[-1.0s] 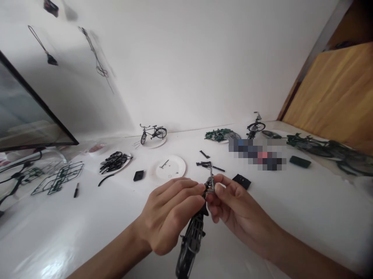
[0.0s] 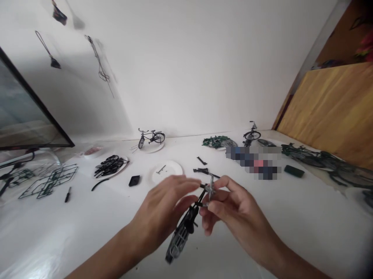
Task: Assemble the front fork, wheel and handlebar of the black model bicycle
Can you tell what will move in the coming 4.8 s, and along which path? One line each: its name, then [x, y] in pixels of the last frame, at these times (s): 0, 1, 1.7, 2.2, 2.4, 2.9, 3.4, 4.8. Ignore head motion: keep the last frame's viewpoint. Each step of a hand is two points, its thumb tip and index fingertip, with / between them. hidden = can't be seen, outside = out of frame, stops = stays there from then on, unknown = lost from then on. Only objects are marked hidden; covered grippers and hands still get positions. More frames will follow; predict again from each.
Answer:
black model bicycle: [190, 215] [203, 187] [194, 200] [199, 197] [202, 194] [206, 192] [210, 200] [220, 245]
left hand: [189, 201]/[199, 188] [199, 204]/[197, 189] [202, 209]/[202, 195] [207, 198]/[199, 197] [213, 200]/[203, 187] [211, 196]/[206, 201] [226, 218]/[211, 209] [206, 204]/[209, 196]
right hand: [207, 199]/[212, 193] [208, 206]/[211, 199] [207, 192]/[213, 196] [197, 216]/[195, 209] [201, 212]/[202, 211] [203, 211]/[205, 210] [209, 229]/[211, 229] [209, 190]/[205, 199]

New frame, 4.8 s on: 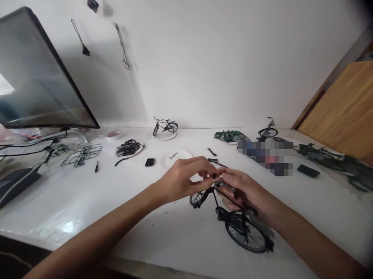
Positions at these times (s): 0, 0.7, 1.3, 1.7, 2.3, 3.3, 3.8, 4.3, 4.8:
black model bicycle: [227, 213] [217, 216] [223, 221] [221, 224] [221, 200] [219, 190] stops
thin black rod: hidden hidden hidden hidden [183, 184] [186, 177] [190, 179] [190, 179] [190, 184]
left hand: [218, 182]/[221, 176] [204, 180]/[205, 181] [200, 183]/[205, 186] [203, 186]/[207, 191] [174, 161]/[171, 164] [183, 175]/[186, 178] [187, 179]/[186, 180] [185, 178]/[187, 181] [185, 181]/[186, 185]
right hand: [222, 172]/[217, 180] [209, 187]/[203, 189] [209, 193]/[206, 198] [210, 196]/[209, 202] [220, 175]/[217, 173] [223, 166]/[223, 165] stops

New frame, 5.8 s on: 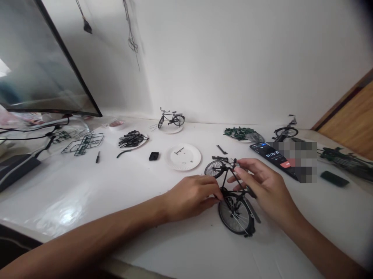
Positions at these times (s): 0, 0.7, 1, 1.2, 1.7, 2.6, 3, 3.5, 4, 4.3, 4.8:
black model bicycle: [230, 191] [227, 195] [232, 190] [234, 189] [233, 189] [218, 168] [220, 166] [221, 168] [214, 174] [222, 170] [222, 175]
left hand: [219, 201]/[222, 201] [216, 187]/[213, 187] [217, 191]/[213, 188] [223, 200]/[219, 196] [220, 199]/[221, 196] [214, 173]/[212, 168] [211, 168]/[214, 167] [210, 174]/[211, 165] [218, 191]/[215, 173] [196, 152]/[202, 154] [205, 168]/[202, 161]
right hand: [236, 167]/[236, 164] [234, 171]/[234, 167] [244, 168]/[246, 164] [248, 168]/[250, 163] [247, 177]/[251, 168] [253, 170]/[255, 158] [234, 172]/[229, 164] [237, 171]/[232, 165] [230, 177]/[224, 170] [238, 172]/[232, 164] [239, 179]/[233, 168]

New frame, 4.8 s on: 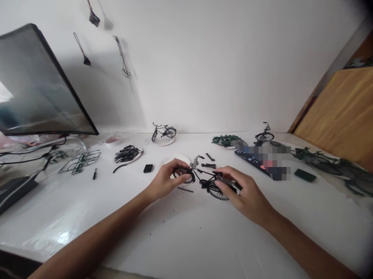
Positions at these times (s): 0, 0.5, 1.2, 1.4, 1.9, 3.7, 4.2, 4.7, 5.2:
black model bicycle: [205, 180] [203, 183] [205, 189] [203, 191] [211, 211] [237, 238] [232, 207] [228, 180] [260, 148]
left hand: [190, 175]/[189, 169] [195, 182]/[194, 175] [201, 184]/[199, 180] [198, 180]/[194, 183] [202, 200]/[204, 201] [172, 164]/[174, 163] [148, 165]/[147, 163] [156, 169]/[156, 163] [194, 176]/[198, 173]
right hand: [219, 182]/[214, 173] [221, 181]/[216, 171] [214, 192]/[210, 169] [215, 189]/[210, 169] [212, 194]/[206, 180] [231, 211]/[236, 212] unknown

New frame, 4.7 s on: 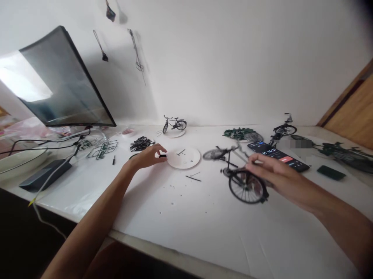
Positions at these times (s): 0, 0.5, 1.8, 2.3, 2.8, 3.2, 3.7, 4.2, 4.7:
black model bicycle: [236, 170] [275, 139] [246, 154] [238, 156] [230, 159] [230, 159] [224, 163] [226, 158] [220, 206]
black U-shaped kickstand: [217, 157] [217, 157] hidden hidden [199, 166] [206, 170] [209, 176] [212, 180] [207, 183]
left hand: [166, 158]/[166, 153] [202, 166]/[206, 163] unknown
right hand: [245, 165]/[246, 167] [267, 148]/[272, 145] [242, 157]/[245, 154] [237, 161]/[238, 157] [227, 168]/[229, 162] [230, 168]/[228, 164] [221, 172]/[219, 172] [216, 177]/[220, 172] [227, 197]/[214, 188]

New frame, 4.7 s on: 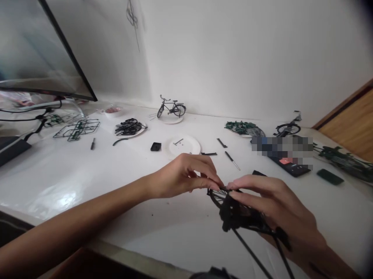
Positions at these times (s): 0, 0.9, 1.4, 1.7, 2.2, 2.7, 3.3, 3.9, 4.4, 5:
black model bicycle: [239, 221] [236, 238] [241, 216] [242, 159] [236, 159] [233, 162] [233, 161] [238, 158] stops
black U-shaped kickstand: [220, 188] [225, 194] [217, 189] [215, 179] [214, 177] [216, 175] [215, 174] [219, 167] stops
left hand: [220, 189]/[225, 190] [222, 191]/[231, 196] [218, 184]/[225, 189] [221, 184]/[220, 179] [221, 178]/[216, 179] [194, 152]/[195, 149] [182, 142]/[184, 145] [224, 163]/[225, 151] [226, 166]/[225, 148] [225, 166]/[231, 151]
right hand: [246, 209]/[231, 197] [243, 218]/[232, 204] [238, 199]/[227, 191] [226, 183]/[227, 173] [228, 179]/[225, 169] [233, 173]/[229, 171] [231, 174]/[230, 175] [232, 168]/[227, 166] stops

